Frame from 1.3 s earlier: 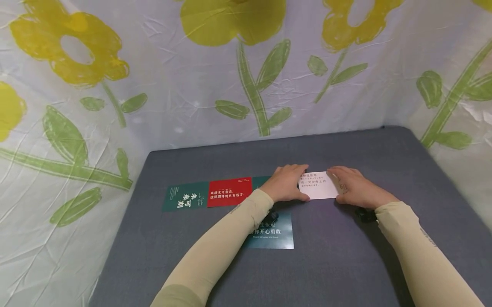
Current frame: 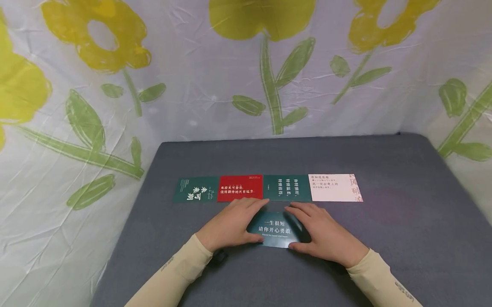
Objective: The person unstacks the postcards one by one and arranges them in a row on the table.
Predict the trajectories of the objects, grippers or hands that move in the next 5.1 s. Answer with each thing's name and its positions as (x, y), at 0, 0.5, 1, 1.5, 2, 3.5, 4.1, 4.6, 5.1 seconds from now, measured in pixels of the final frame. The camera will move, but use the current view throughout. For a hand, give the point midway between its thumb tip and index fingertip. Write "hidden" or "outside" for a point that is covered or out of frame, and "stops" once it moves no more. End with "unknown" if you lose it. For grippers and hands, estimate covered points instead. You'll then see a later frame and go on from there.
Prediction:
dark teal postcard with horizontal white text: (274, 229) (274, 229) (274, 230) (274, 229) (274, 230) (274, 229) (274, 229) (284, 225) (325, 207)
left hand: (262, 220) (259, 225) (259, 225) (258, 225) (259, 226) (260, 226) (261, 226) (271, 221) (311, 203)
right hand: (282, 226) (280, 231) (281, 231) (281, 229) (281, 229) (280, 230) (280, 229) (290, 225) (332, 207)

